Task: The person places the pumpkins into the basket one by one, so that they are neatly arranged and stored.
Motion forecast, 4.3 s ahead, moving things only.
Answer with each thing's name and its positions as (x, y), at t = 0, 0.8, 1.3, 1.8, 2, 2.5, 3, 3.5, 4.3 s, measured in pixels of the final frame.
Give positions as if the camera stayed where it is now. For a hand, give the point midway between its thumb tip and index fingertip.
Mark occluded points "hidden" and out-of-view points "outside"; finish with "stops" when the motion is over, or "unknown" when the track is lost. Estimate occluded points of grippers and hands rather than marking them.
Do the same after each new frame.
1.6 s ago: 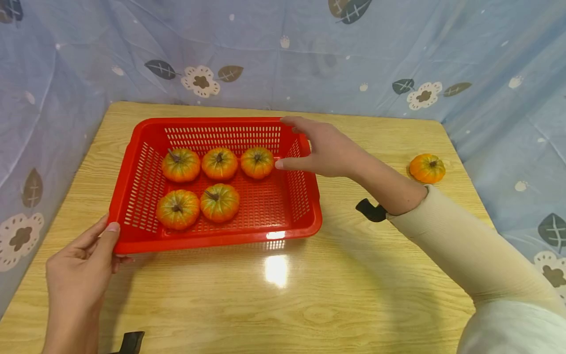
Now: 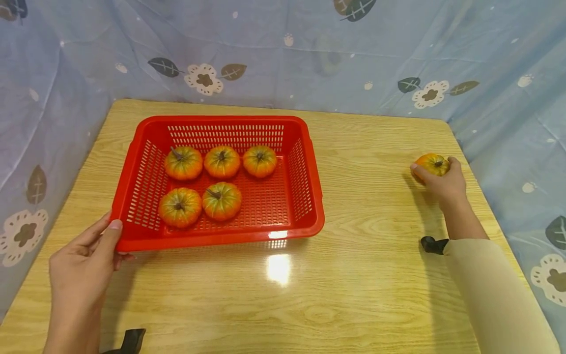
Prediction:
small orange pumpkin: (432, 167) (423, 162) (371, 139) (311, 146) (293, 161) (270, 178) (263, 193) (259, 199) (259, 203)
right hand: (438, 159) (426, 155) (371, 133) (308, 146) (289, 160) (264, 180) (258, 196) (256, 203) (259, 205)

